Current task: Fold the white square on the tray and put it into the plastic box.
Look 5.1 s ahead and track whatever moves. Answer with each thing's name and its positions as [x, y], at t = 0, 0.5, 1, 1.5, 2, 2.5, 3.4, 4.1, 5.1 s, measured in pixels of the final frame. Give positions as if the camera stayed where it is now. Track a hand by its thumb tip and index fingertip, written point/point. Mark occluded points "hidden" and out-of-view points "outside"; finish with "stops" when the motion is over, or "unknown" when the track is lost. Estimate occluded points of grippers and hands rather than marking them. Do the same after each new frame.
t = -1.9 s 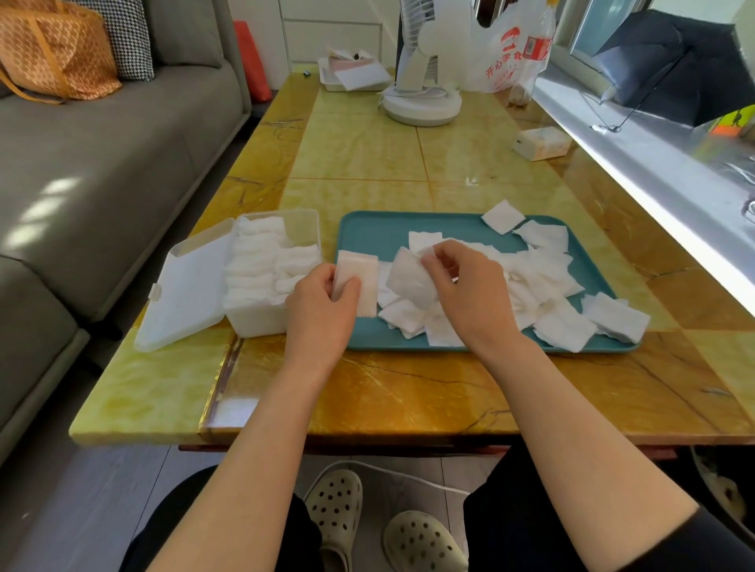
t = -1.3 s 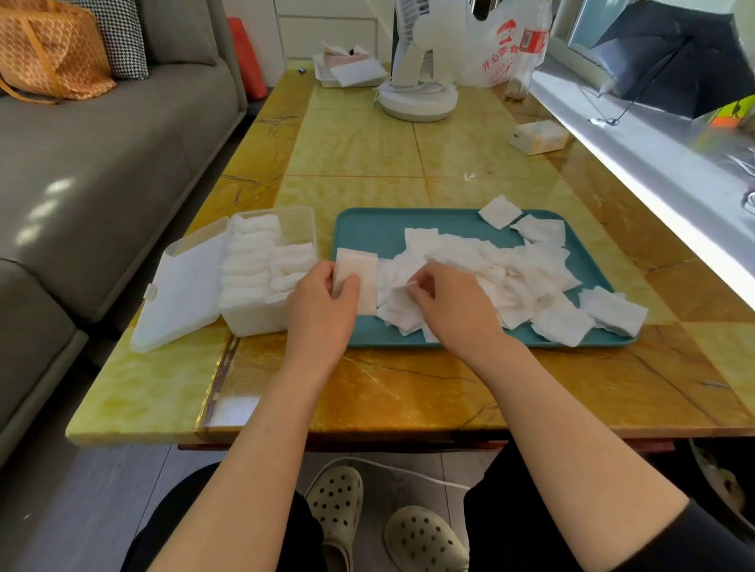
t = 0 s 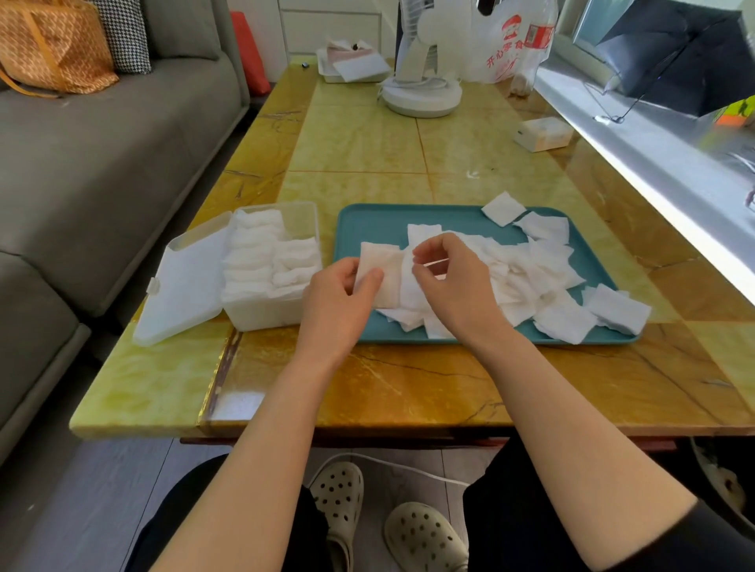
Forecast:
stack of white cotton squares: [379, 274] [356, 264] [351, 270] [369, 271] [374, 268] [388, 275] [376, 267] [375, 271] [390, 270]
white cotton square: hidden [407, 282] [385, 246] [379, 267] hidden hidden hidden hidden hidden
white cotton square: hidden hidden hidden hidden hidden [459, 276] [422, 253] [400, 254] hidden
left hand: [378, 265]/[388, 261] [351, 255]/[360, 262] [349, 262]/[360, 269] [363, 250]/[386, 257] [376, 258]/[377, 252] [387, 264]/[389, 255] [370, 255]/[380, 251] [376, 258]/[386, 246] [359, 239]/[394, 244]
right hand: [417, 260]/[416, 254] [424, 285]/[415, 274] [397, 243]/[393, 238] [388, 260]/[393, 264] [405, 261]/[412, 265] [475, 248]/[479, 251] [453, 238]/[449, 240] [415, 263]/[408, 257] [405, 275]/[408, 278]

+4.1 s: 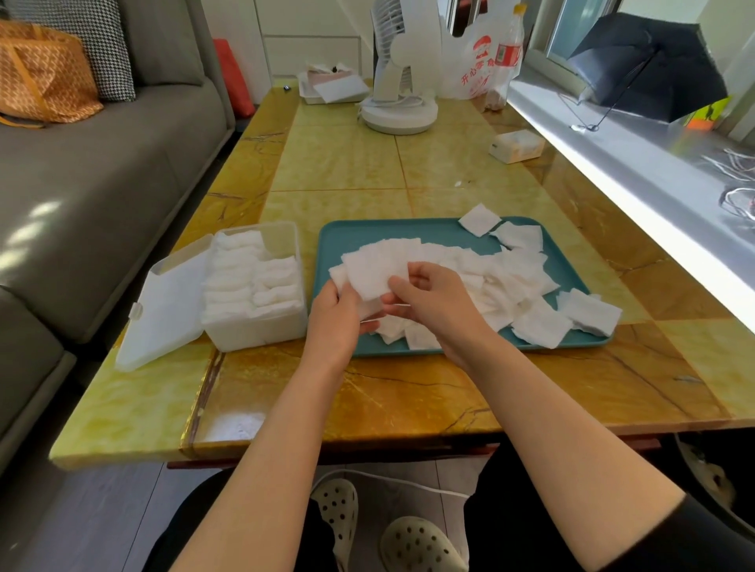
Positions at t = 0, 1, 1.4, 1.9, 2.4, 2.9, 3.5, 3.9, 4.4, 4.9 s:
stack of white cotton squares: [353, 287] [365, 285] [371, 286] [373, 289] [372, 292] [352, 286] [339, 278] [351, 282] [375, 290] [341, 274]
left hand: [352, 274]/[363, 262] [334, 256]/[369, 260] [360, 276]/[376, 270] [373, 277]/[388, 276] [374, 284]/[380, 284] [352, 277]/[356, 281] [342, 272]/[346, 278] [361, 275]/[371, 285] [372, 246]/[395, 286] [341, 268]/[346, 269]
right hand: [390, 278]/[384, 272] [381, 290]/[384, 292] [396, 259]/[400, 284] [382, 275]/[386, 280] [399, 281]/[403, 282] [382, 298]/[378, 270] [403, 259]/[403, 271] [396, 256]/[393, 271] [382, 269]/[389, 274] [372, 332]/[379, 288]

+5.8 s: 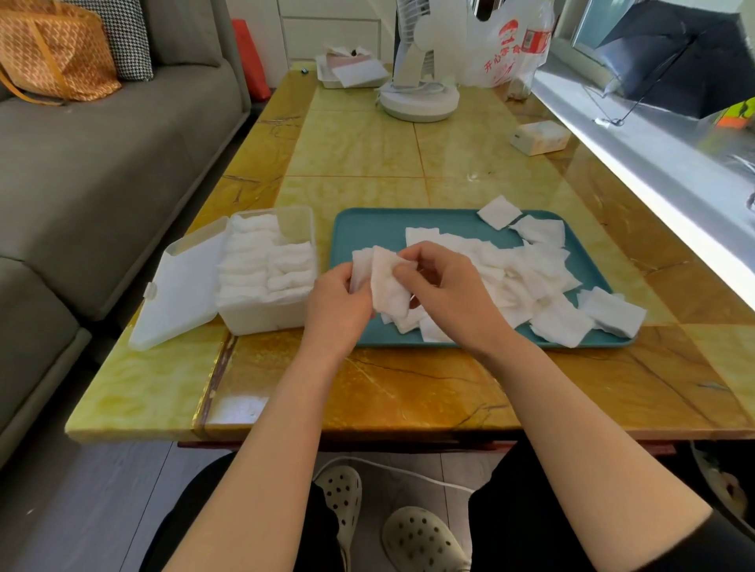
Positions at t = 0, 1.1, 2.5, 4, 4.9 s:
stack of white cotton squares: [367, 275] [377, 270] [371, 267] [356, 262] [351, 260]
white cotton square: hidden [405, 313] [390, 257] hidden hidden
white cotton square: hidden hidden hidden [397, 281] [399, 235]
left hand: [384, 269]/[386, 276] [376, 268]/[374, 280] [373, 264]/[380, 253] [354, 255]/[353, 250] [350, 255]/[348, 250]
right hand: [397, 262]/[391, 265] [413, 283]/[407, 271] [404, 258]/[400, 265] [387, 291]/[399, 273] [427, 239]/[420, 246]

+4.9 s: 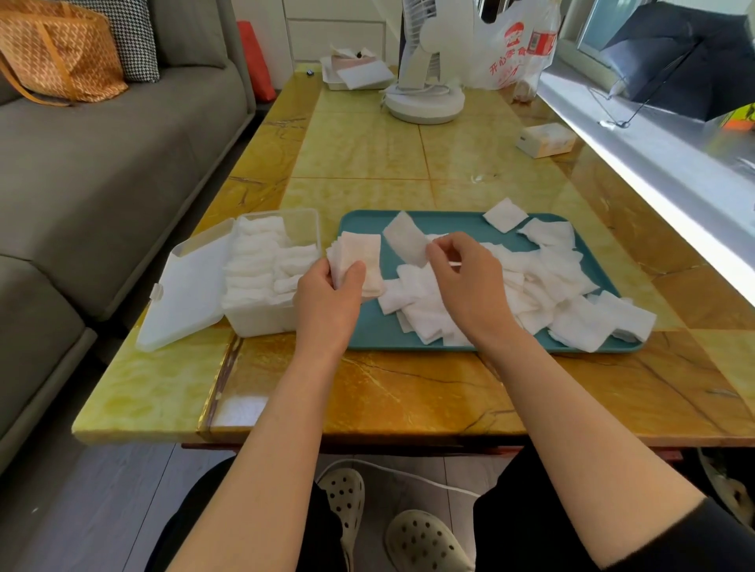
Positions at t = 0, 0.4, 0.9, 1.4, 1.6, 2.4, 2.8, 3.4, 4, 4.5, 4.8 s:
stack of white cotton squares: [357, 263] [357, 267] [370, 267] [380, 278] [391, 278] [377, 281] [340, 279] [292, 232] [288, 243] [296, 254] [297, 248]
white cotton square: [406, 238] [383, 261] [381, 260] [412, 256] [400, 271] hidden hidden hidden hidden hidden hidden
left hand: [356, 258]/[354, 253] [372, 261]/[371, 260] [357, 259]/[367, 252] [371, 267]/[382, 266] [379, 265]/[393, 264] [368, 271]/[381, 262] [324, 266]/[320, 243] [269, 273]/[270, 258] [270, 272]/[272, 257] [272, 273]/[273, 257] [298, 276]/[312, 255]
right hand: [433, 242]/[427, 249] [405, 269]/[396, 274] [404, 269]/[398, 278] [419, 242]/[416, 250] [401, 257]/[403, 267] [369, 286]/[376, 248] [329, 273]/[334, 272] [299, 233]/[292, 218] [304, 247]/[304, 246] [288, 244]/[287, 255] [369, 248]/[364, 240]

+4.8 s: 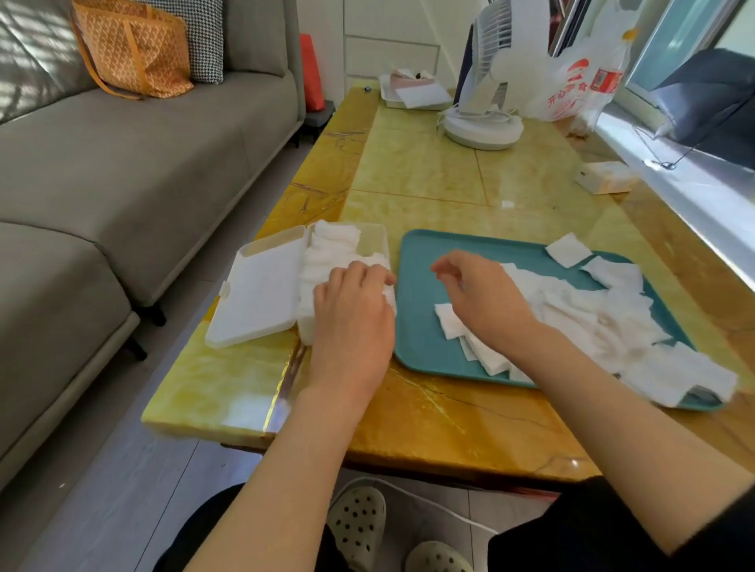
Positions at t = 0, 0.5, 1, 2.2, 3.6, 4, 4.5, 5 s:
small stack of white cotton squares: [449, 320] [453, 321] [441, 322] [457, 290] [462, 329] [480, 325] [474, 325] [439, 301]
white cotton square: hidden hidden hidden [457, 362] [457, 362] [457, 362] [457, 362] [439, 353]
left hand: [376, 292]/[391, 273] [452, 334]/[448, 323] [424, 299]/[435, 316] [451, 284]/[450, 286] [449, 301]/[456, 291] [468, 300]/[486, 303] [474, 310]/[482, 312] [428, 289]/[428, 296]
right hand: [441, 271]/[434, 262] [468, 314]/[460, 310] [445, 310]/[439, 285] [464, 283]/[452, 301] [459, 310]/[455, 311] [467, 303]/[472, 303] [472, 294]/[474, 292] [434, 350]/[429, 324]

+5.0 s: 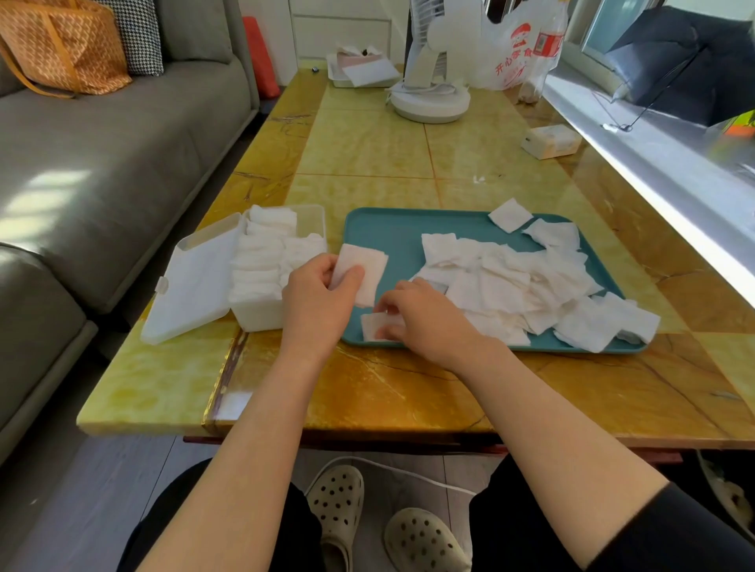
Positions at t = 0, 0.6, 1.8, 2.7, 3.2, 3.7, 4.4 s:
small stack of white cotton squares: [361, 272] [353, 268] [368, 272] [363, 267] [381, 270] [380, 269] [396, 284]
white cotton square: [379, 326] [388, 267] hidden hidden hidden hidden hidden
white cotton square: [416, 324] [416, 324] [408, 321] [389, 261] hidden hidden hidden
left hand: [358, 263]/[358, 270] [358, 260]/[357, 265] [360, 260]/[368, 265] [369, 256]/[380, 261] [354, 246]/[385, 251] [357, 250]/[377, 257] [376, 255]/[391, 282]
right hand: [376, 324]/[372, 300] [386, 264]/[383, 255] [405, 323]/[418, 302] [396, 256]/[391, 261] [389, 272]/[402, 280] [393, 263]/[401, 269] [403, 268]/[409, 263]

